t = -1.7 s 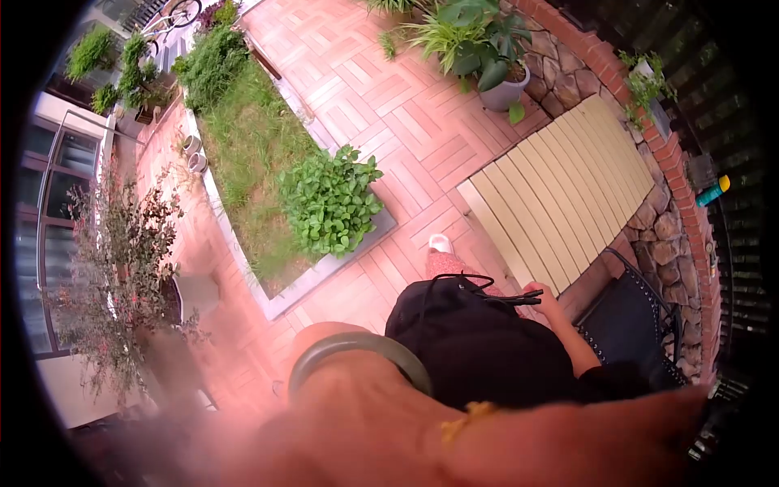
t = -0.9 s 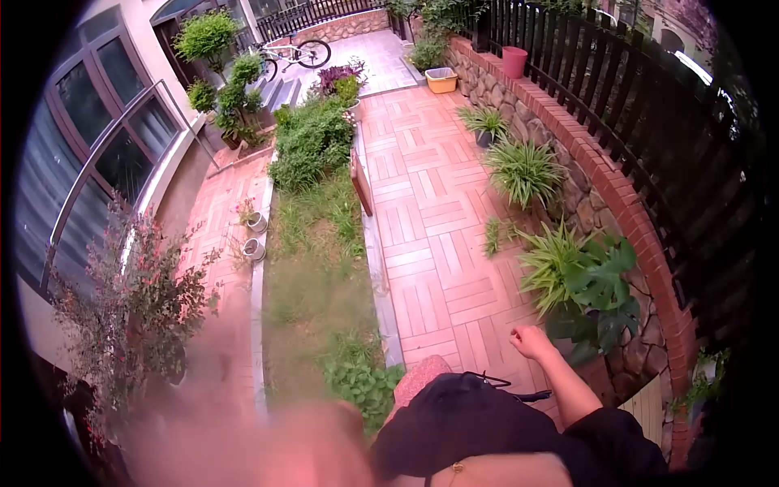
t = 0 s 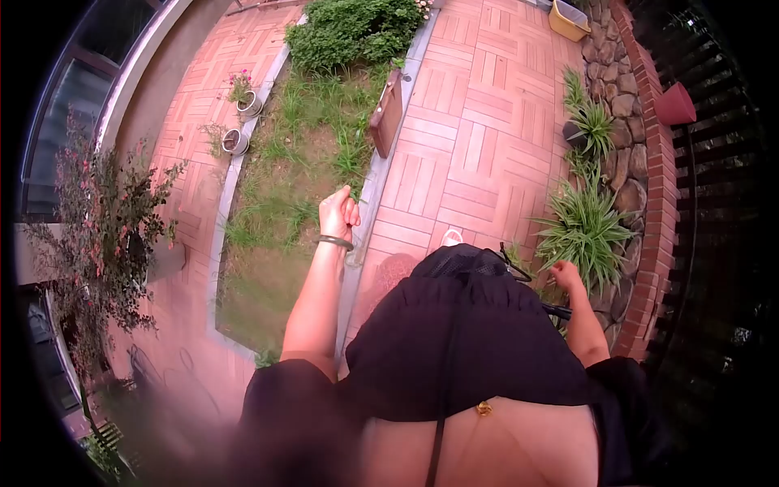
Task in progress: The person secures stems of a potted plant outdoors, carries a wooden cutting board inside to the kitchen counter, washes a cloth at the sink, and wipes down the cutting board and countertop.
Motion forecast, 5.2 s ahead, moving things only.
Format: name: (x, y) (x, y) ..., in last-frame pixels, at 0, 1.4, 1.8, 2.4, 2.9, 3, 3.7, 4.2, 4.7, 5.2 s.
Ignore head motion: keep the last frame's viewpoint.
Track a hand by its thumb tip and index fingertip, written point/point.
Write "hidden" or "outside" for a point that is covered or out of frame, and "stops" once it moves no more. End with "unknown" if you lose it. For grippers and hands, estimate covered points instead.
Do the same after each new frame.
wooden cutting board with metal handle: (387, 113) (399, 97) (419, 37) outside outside outside outside outside outside outside
left hand: (344, 184)/(343, 208) (401, 63)/(393, 68) (426, 1)/(421, 5) outside outside outside outside outside outside outside
right hand: (551, 271)/(554, 269) (604, 127)/(607, 134) outside outside outside outside outside outside outside outside

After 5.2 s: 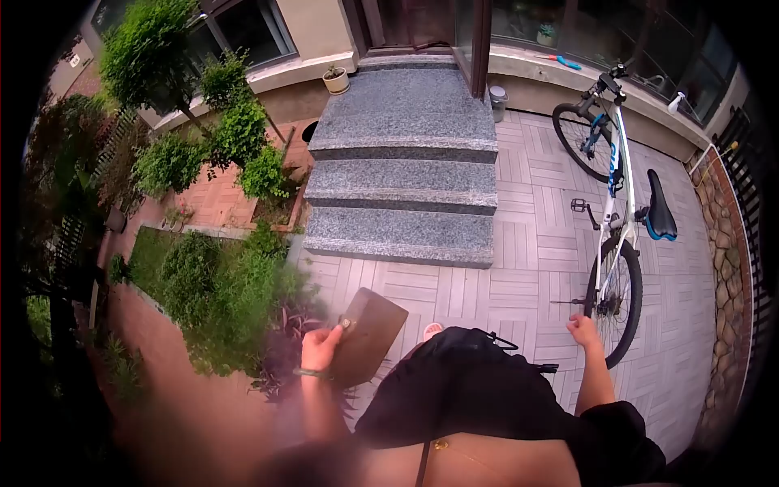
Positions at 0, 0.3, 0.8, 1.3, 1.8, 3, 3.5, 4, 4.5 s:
wooden cutting board with metal handle: (365, 337) (345, 234) (325, 119) (318, 71) (340, 1) outside outside outside outside
brown-framed hinged glass door: (472, 43) (472, 43) (472, 43) outside outside outside outside outside outside
mesh screen curtain with purple seam: (408, 22) (408, 22) (408, 22) (408, 22) (408, 22) outside outside outside outside
left hand: (338, 329)/(336, 344) (325, 235)/(322, 254) (303, 124)/(300, 126) (312, 73)/(308, 77) outside/(332, 6) outside outside outside outside
right hand: (570, 324)/(574, 320) (578, 267)/(582, 268) outside outside outside outside outside outside outside

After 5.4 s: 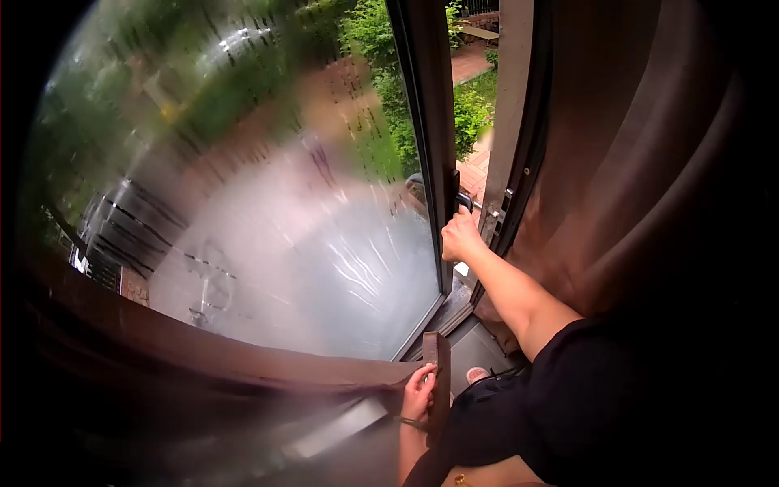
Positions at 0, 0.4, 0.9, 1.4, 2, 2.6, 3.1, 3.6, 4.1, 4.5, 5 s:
wooden cutting board with metal handle: (436, 380) (460, 355) (463, 363) (470, 368) (496, 379) (491, 371) (453, 401) outside outside outside outside
brown-framed hinged glass door: (274, 183) (295, 168) (282, 222) (268, 231) (235, 160) (235, 160) (235, 160) (235, 160) (235, 160) hidden hidden
left hand: (434, 375)/(436, 368) (461, 330)/(472, 332) (454, 306)/(470, 314) (468, 308)/(475, 320) (475, 314)/(486, 314) (466, 312)/(475, 311) (467, 390)/(468, 406) outside unknown
right hand: (454, 248)/(458, 241) (467, 264)/(472, 257) (461, 309)/(476, 293) (454, 319)/(465, 282) (502, 291)/(517, 278) (493, 270)/(503, 262) (453, 335)/(447, 330) outside outside outside outside

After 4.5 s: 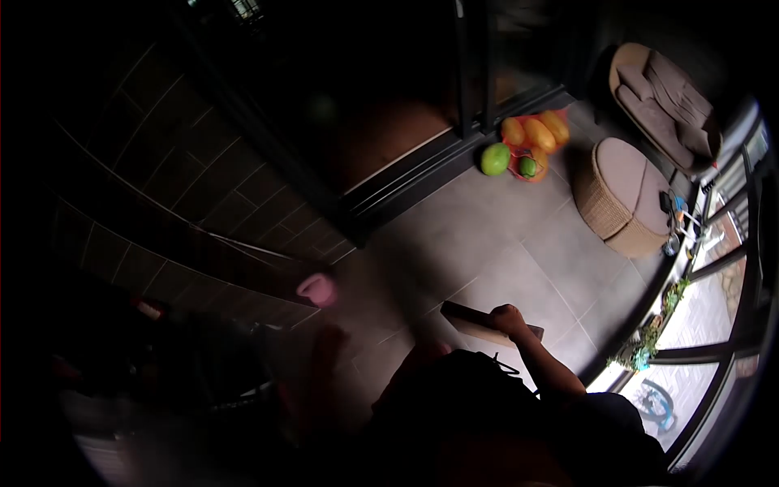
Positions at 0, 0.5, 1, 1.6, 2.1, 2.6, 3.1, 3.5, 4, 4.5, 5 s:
wooden cutting board with metal handle: (489, 325) (483, 234) (430, 117) (349, 58) (309, 63) (299, 60) (292, 42) (289, 19) (283, 16) (271, 18) (256, 22)
dark-framed sliding glass door: (493, 67) (493, 67) (493, 67) outside (417, 6) (405, 12) outside hidden hidden hidden hidden
left hand: (346, 337)/(342, 334) (319, 265)/(317, 276) (395, 97)/(402, 104) (342, 54)/(343, 54) (299, 59)/(300, 59) (283, 57)/(284, 59) (284, 40)/(286, 40) (281, 18)/(283, 18) (279, 12)/(282, 11) (266, 16)/(269, 16) (253, 19)/(255, 19)
right hand: (489, 315)/(493, 318) (501, 226)/(498, 230) (423, 106)/(429, 118) (398, 9)/(400, 5) outside outside (381, 3)/outside (300, 12)/(297, 10) (283, 15)/(283, 15) (270, 18)/(270, 17) (257, 21)/(257, 21)

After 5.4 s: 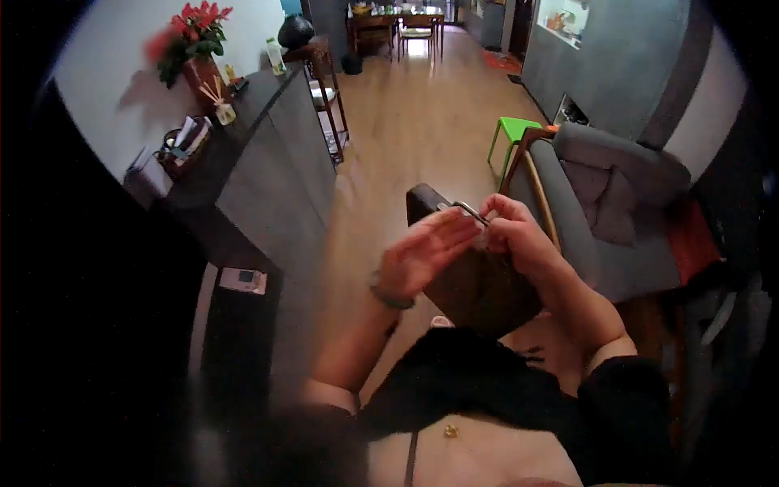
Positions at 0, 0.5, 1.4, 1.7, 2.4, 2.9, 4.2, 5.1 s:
wooden cutting board with metal handle: (477, 274) (443, 75) (441, 32) (455, 29) (472, 20) (476, 10) outside outside
left hand: (419, 225)/(450, 212) (405, 127)/(428, 135) (413, 24)/(414, 32) (429, 14)/(435, 21) (454, 0)/(460, 7) (463, 4)/(464, 5) outside outside
right hand: (488, 231)/(485, 219) (456, 22)/(457, 23) (477, 34)/(481, 36) (487, 40)/(486, 42) (497, 35)/(495, 36) (498, 17)/(497, 18) outside outside

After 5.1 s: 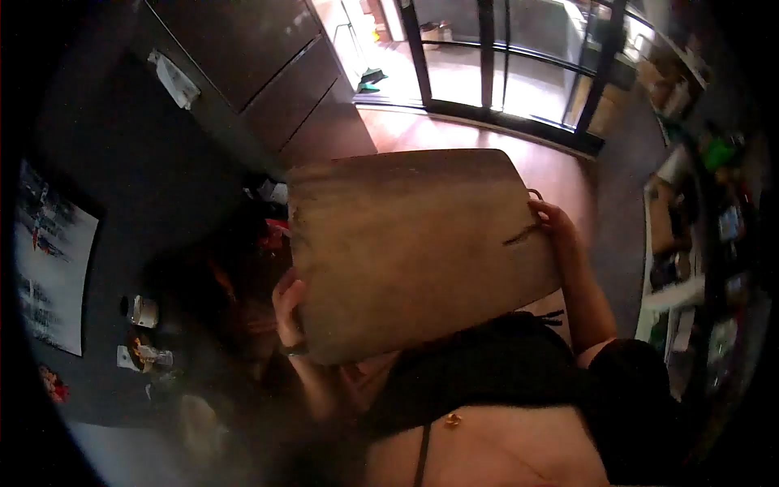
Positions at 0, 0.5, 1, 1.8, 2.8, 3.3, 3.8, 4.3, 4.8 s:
wooden cutting board with metal handle: (420, 253) (394, 86) (388, 37) (358, 20) (374, 14) outside outside outside outside
left hand: (295, 286)/(305, 265) (328, 68)/(330, 75) (356, 17)/(357, 20) (328, 11)/(332, 14) (361, 2)/(362, 3) outside outside outside outside
right hand: (539, 206)/(527, 206) (473, 86)/(472, 94) (434, 46)/(433, 54) (394, 29)/(390, 33) (407, 20)/(406, 20) outside outside outside outside

